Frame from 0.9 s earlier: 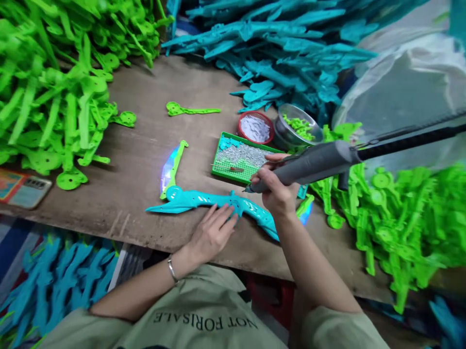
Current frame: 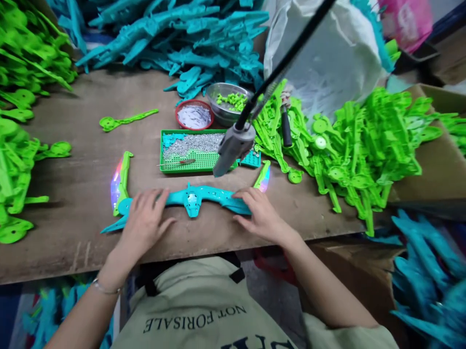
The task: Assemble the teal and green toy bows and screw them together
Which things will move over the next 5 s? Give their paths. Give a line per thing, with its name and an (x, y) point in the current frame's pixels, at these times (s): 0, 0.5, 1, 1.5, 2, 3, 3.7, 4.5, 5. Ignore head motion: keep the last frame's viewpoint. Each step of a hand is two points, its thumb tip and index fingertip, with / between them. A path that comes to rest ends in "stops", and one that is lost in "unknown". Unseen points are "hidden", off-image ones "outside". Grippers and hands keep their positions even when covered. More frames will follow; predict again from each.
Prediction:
teal and green toy bow: (191, 199) (191, 193) (180, 186) (183, 215) (181, 217) (173, 216) (182, 213) (195, 213) (195, 212)
left hand: (171, 215)/(169, 189) (119, 212)/(122, 191) (97, 192)/(102, 183) (149, 221)/(148, 202) (148, 216)/(149, 212) (209, 221)/(206, 207) (184, 224)/(181, 193) (206, 233)/(202, 198) (205, 232)/(198, 200)
right hand: (237, 211)/(233, 198) (247, 202)/(241, 195) (249, 192)/(242, 187) (238, 228)/(235, 230) (228, 222)/(225, 208) (245, 233)/(257, 238) (212, 206)/(207, 204) (207, 126)/(202, 125) (197, 124)/(196, 116)

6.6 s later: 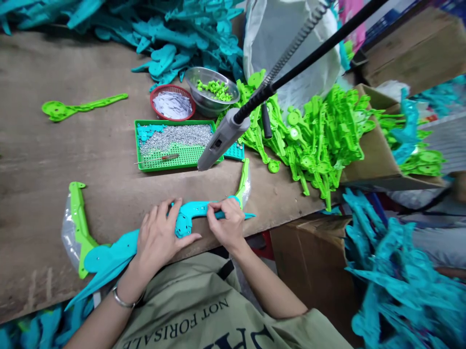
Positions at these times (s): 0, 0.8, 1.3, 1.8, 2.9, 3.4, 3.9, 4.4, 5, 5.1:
teal and green toy bow: (181, 220) (179, 222) (164, 225) (150, 233) (158, 242) (153, 238) (177, 220) (198, 205) (197, 206) (195, 207)
small white plastic piece: (210, 207) (227, 206) stops
left hand: (194, 229)/(181, 200) (184, 231)/(184, 199) (205, 227)/(205, 200) (233, 224)/(224, 215) (263, 225)/(255, 223) (255, 223)/(248, 218) (136, 254)/(117, 270) (93, 235)/(82, 218) (76, 242)/(62, 219) (54, 248)/(37, 224)
right hand: (212, 203)/(210, 211) (238, 200)/(245, 190) (238, 220)/(241, 207) (232, 224)/(236, 215) (274, 230)/(274, 217) (276, 223)/(279, 217) unknown

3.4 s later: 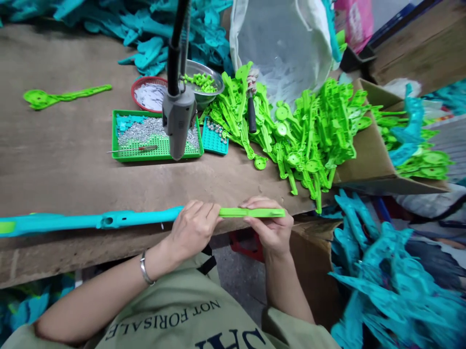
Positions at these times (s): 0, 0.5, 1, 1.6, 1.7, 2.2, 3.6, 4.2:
teal and green toy bow: (109, 221) (138, 206) (163, 193) (158, 192) (154, 192) (164, 184) (129, 204) (120, 212)
left hand: (224, 215)/(220, 210) (88, 235)/(57, 245) (50, 214)/(42, 197) (24, 216)/(15, 194) outside outside (58, 223)/(78, 212) (34, 217)/(49, 218)

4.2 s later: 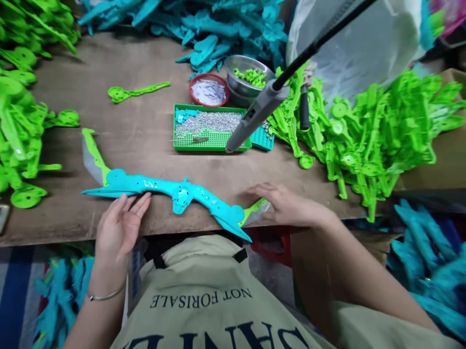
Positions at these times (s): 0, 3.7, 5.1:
right hand: (257, 210)/(241, 193) (244, 200)/(239, 198) outside

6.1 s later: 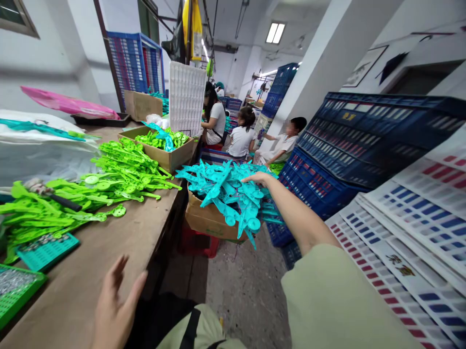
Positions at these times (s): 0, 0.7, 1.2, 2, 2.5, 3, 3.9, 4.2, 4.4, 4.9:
bunch of teal bow shells: (229, 192) (227, 199) (225, 198) (225, 208) (218, 212) (219, 217) (202, 220) (205, 228) (209, 219) (205, 201)
left hand: (140, 272)/(124, 255) (214, 189)/(211, 196) (220, 195)/(214, 195) (228, 190)/(223, 188) (227, 200)/(219, 194) (231, 211)/(220, 204) (207, 223)/(198, 217) (213, 224)/(203, 225) (216, 216)/(207, 213) (205, 196)/(198, 190)
right hand: (236, 178)/(243, 176) (232, 183)/(236, 181) (225, 187)/(229, 184) (229, 185)/(227, 183) (234, 202)/(241, 186) (240, 212)/(242, 200) (223, 212)/(218, 199) (224, 214)/(220, 201) (232, 205)/(230, 193) (242, 185)/(236, 179)

